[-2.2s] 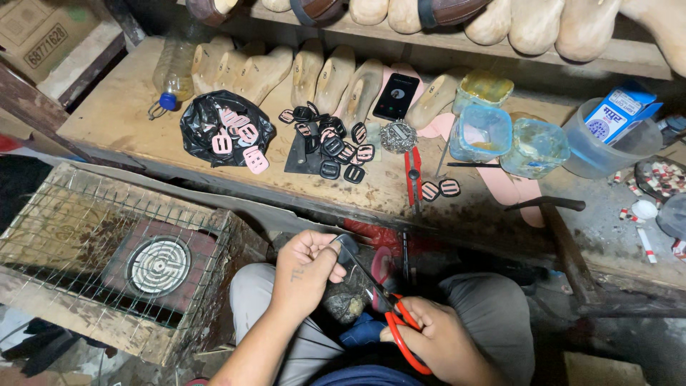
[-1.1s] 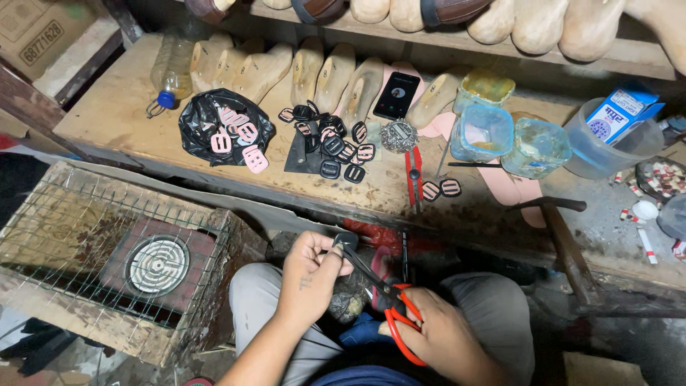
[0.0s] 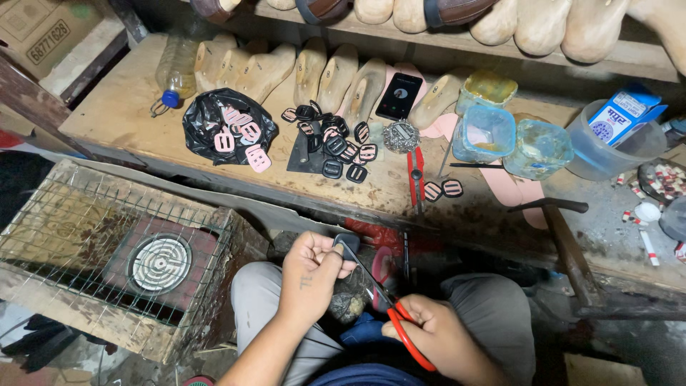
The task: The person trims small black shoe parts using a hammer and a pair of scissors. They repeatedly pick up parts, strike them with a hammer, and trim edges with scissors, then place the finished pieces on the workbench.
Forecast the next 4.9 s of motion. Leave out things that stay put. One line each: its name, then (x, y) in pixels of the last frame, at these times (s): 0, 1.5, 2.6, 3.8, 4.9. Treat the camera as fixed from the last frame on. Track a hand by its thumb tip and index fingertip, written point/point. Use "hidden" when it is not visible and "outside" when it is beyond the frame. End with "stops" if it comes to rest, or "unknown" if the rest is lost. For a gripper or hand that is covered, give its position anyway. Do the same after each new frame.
left hand: (340, 247)/(339, 246) (336, 243)/(339, 244) (338, 245)/(343, 249) (338, 244)/(343, 239) (345, 252)/(352, 245)
right hand: (386, 332)/(393, 325) (397, 324)/(386, 322) (392, 320)/(387, 328) (393, 333)/(398, 338) (382, 337)/(394, 307)

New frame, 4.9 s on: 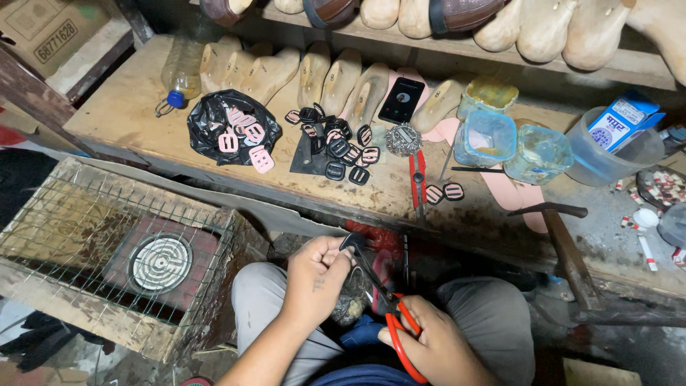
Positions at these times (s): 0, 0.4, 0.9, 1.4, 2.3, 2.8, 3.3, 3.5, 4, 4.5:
red-handled scissors: (390, 307) (392, 310) (393, 310) (393, 311) (466, 203) (471, 208) stops
small black buckle with pink backing: (352, 243) (352, 243) (351, 246) (347, 246) (361, 258) (376, 273) (380, 284) (385, 286) (392, 268) (383, 269)
left hand: (346, 254)/(354, 246) (347, 250)/(352, 249) (347, 254)/(353, 252) (341, 252)/(346, 248) (357, 264)/(358, 247) (373, 286)/(379, 267) (377, 294)/(381, 273) (382, 300)/(384, 281) (386, 287)/(394, 270) (373, 268)/(383, 264)
right hand: (382, 339)/(394, 309) (385, 335)/(393, 323) (391, 333)/(393, 330) (390, 338)/(403, 333) (467, 225)/(470, 221) (387, 274)/(383, 260) (391, 300)/(386, 279) (392, 300)/(385, 294) (400, 271)/(389, 277) (397, 268)/(394, 255)

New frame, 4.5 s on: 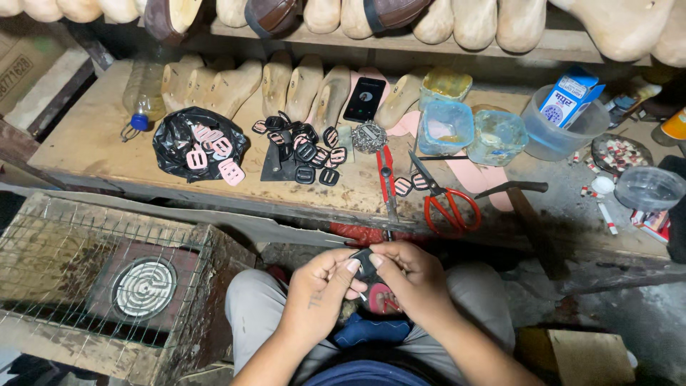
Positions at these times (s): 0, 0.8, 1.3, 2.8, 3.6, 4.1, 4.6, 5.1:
wooden-handled cobbler's hammer: (530, 220) (530, 220) (530, 220) (382, 214) (385, 221) (401, 277) (406, 281) (399, 300)
small black buckle with pink backing: (364, 265) (361, 270) (366, 250) (347, 205) (346, 201) (349, 229) (362, 252) (361, 246)
left hand: (353, 265)/(363, 259) (359, 277)/(360, 256) (356, 247)/(362, 237) (350, 217)/(335, 185) (342, 210)/(342, 194) (346, 233)/(349, 216) (357, 253)/(367, 240) (349, 246)/(359, 230)
right hand: (378, 262)/(374, 250) (372, 281)/(364, 266) (392, 262)/(398, 247) (381, 232)/(375, 195) (389, 235)/(391, 204) (383, 281)/(388, 274) (389, 288)/(392, 285) (383, 302)/(390, 293)

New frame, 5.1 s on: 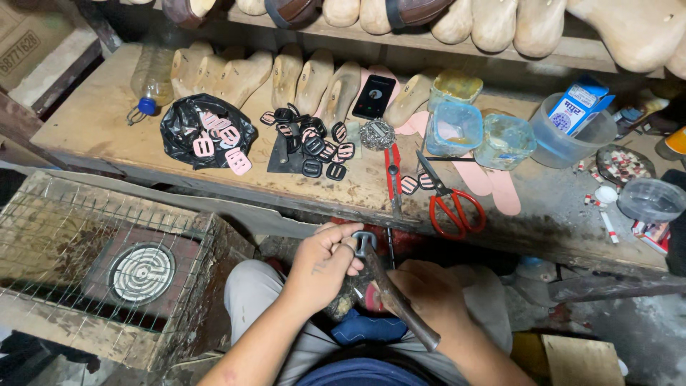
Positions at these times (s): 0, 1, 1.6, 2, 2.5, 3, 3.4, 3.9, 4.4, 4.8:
wooden-handled cobbler's hammer: (401, 297) (406, 285) (398, 291) (391, 294) (411, 228) (387, 192) (386, 192) (385, 199) (383, 191) (380, 193)
small black buckle with pink backing: (363, 242) (357, 251) (358, 249) (365, 259) (353, 196) stops
left hand: (352, 242)/(362, 227) (356, 257)/(363, 244) (351, 254)/(361, 238) (350, 267)/(368, 249) (342, 206)/(345, 197) (352, 215)/(352, 209) (352, 217)/(351, 212) stops
right hand: (383, 299)/(391, 290) (385, 291)/(391, 287) (375, 295)/(384, 299) (373, 288)/(381, 286) (395, 249)/(404, 227) (367, 193)/(366, 184) (375, 193)/(373, 185) (372, 202)/(368, 190) (369, 192)/(368, 186) (366, 196)/(365, 189)

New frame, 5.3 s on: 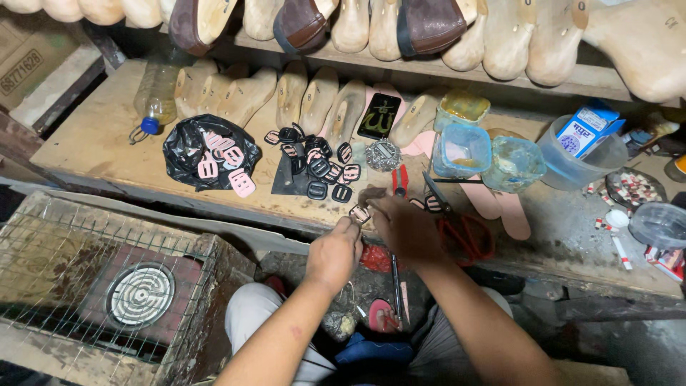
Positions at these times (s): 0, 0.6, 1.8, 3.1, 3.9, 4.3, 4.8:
wooden-handled cobbler's hammer: (390, 217) (457, 229) (456, 227) (461, 230) (540, 250) stops
small black buckle with pink backing: (359, 214) (357, 213) hidden (369, 243) (326, 265) (358, 217) (367, 217)
red and metal snips: (400, 196) (400, 196) (400, 196) (400, 196) (400, 196) (400, 193) (436, 210)
left hand: (357, 240)/(356, 233) (354, 230)/(358, 220) (326, 179)/(327, 178) (378, 252)/(380, 242) (326, 273)/(327, 258) (363, 220)/(355, 215) (367, 227)/(362, 216)
right hand: (376, 213)/(370, 199) (440, 227)/(442, 204) (435, 227)/(443, 206) (443, 228)/(445, 212) (447, 211)/(453, 197) (388, 200)/(404, 200) (408, 211)/(407, 209)

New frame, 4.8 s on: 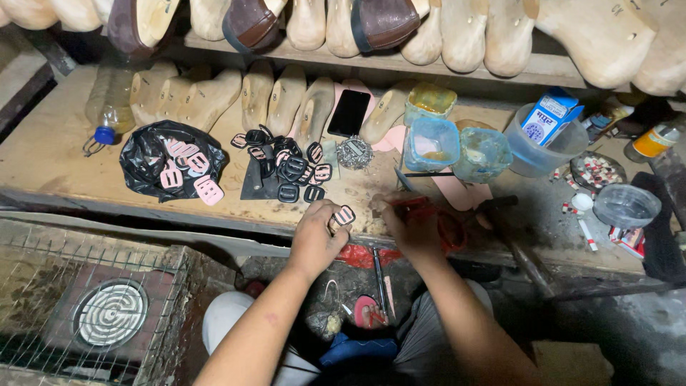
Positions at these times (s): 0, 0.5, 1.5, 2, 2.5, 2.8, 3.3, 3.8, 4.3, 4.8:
red and metal snips: (409, 205) (388, 213) (386, 216) (384, 215) (387, 204) (390, 216) (382, 223) (377, 227) (383, 226) (383, 236)
left hand: (345, 226)/(339, 215) (344, 227)/(342, 218) (345, 226)/(341, 218) (343, 226)/(342, 221) (342, 226)/(340, 217) (340, 226)/(338, 220) (341, 226)/(339, 220) (340, 222)/(339, 217) (339, 205)/(327, 192) (332, 202)/(325, 194)
right hand: (384, 207)/(383, 205) (360, 210)/(362, 203) (360, 216)/(362, 207) (358, 219)/(356, 210) (362, 213)/(361, 211) (362, 216)/(363, 208) (357, 219)/(357, 209) (355, 224)/(353, 212) (361, 221)/(355, 210) (363, 231)/(358, 216)

